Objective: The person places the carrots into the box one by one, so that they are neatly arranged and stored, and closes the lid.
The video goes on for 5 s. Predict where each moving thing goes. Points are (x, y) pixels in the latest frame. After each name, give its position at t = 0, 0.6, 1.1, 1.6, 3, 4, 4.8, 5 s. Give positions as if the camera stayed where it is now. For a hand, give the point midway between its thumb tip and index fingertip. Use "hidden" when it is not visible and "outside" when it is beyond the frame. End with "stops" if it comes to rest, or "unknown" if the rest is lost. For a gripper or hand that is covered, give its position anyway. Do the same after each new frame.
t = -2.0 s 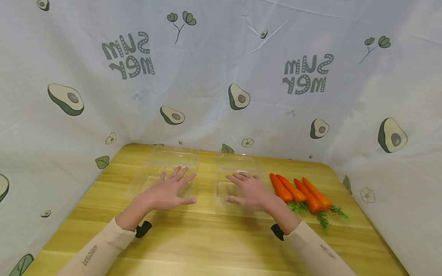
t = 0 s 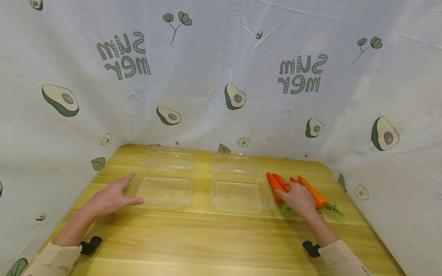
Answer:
orange carrot with green leaves: (276, 187) (277, 188) (275, 188) (275, 188) (249, 160) (204, 158) (172, 169) (167, 171)
right hand: (289, 188) (291, 199) (290, 201) (291, 201) (265, 168) (220, 163) (190, 172) (185, 175)

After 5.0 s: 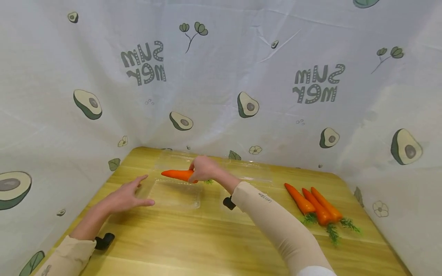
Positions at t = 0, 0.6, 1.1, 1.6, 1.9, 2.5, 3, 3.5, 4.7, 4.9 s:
orange carrot with green leaves: (180, 176) (173, 184) stops
right hand: (197, 180) (193, 188) (194, 188) (194, 179) (206, 175) (244, 177) (276, 182) (299, 190) (320, 215) (321, 216)

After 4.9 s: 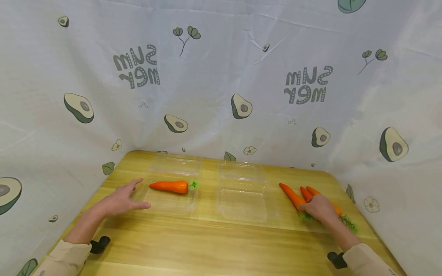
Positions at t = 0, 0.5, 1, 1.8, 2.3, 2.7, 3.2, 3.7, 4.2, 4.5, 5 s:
orange carrot with green leaves: (294, 198) (291, 197) (285, 188) (254, 173) (225, 170) (204, 171) (184, 177) (168, 187) (166, 195) (165, 196) (167, 201)
left hand: (152, 193) (152, 192) (153, 192) (153, 192) (153, 191) (153, 192) (154, 192) (152, 192) (153, 193) (154, 192) (152, 175)
right hand: (314, 212) (311, 210) (303, 201) (272, 182) (243, 177) (223, 177) (203, 183) (189, 192) (182, 196) (187, 199) (197, 172)

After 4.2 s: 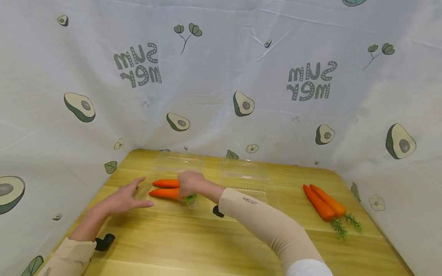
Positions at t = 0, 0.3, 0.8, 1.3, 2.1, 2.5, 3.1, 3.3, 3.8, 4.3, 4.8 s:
clear plastic box with hinged lid: (173, 183) (173, 183) (173, 183) (173, 183) (174, 190) (173, 190) (179, 185) (179, 183) (178, 185) (178, 189) (176, 194)
left hand: (155, 191) (156, 191) (154, 174) (158, 166) (159, 173) (159, 172) (160, 166) (159, 164) (155, 160) (152, 164) (149, 176)
right hand: (184, 195) (188, 197) (199, 171) (207, 168) (208, 177) (208, 177) (215, 168) (216, 166) (212, 166) (213, 171) (213, 179)

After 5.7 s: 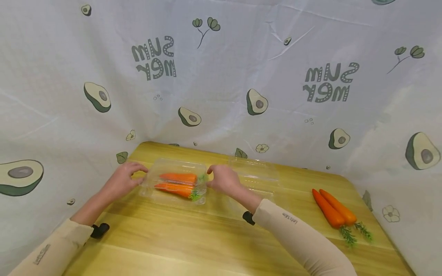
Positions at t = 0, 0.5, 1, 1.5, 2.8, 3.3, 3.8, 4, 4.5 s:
left hand: (153, 176) (151, 180) (154, 184) (150, 197) (153, 196) (153, 196) (149, 185) (153, 175) (199, 178)
right hand: (214, 181) (216, 182) (215, 186) (216, 199) (206, 206) (210, 204) (213, 204) (218, 195) (250, 184)

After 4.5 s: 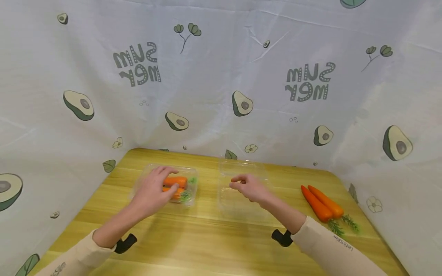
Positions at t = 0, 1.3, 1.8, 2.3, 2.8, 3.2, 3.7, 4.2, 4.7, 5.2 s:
orange carrot with green leaves: (318, 205) (318, 205) (318, 205) (318, 205) (313, 203) (316, 204) (316, 206) (315, 206) (314, 207) (306, 198)
left hand: (186, 180) (230, 196) stops
right hand: (238, 184) (292, 196) (312, 197) (327, 204) (332, 208) (335, 211) (335, 214) (334, 217) (335, 214) (327, 204)

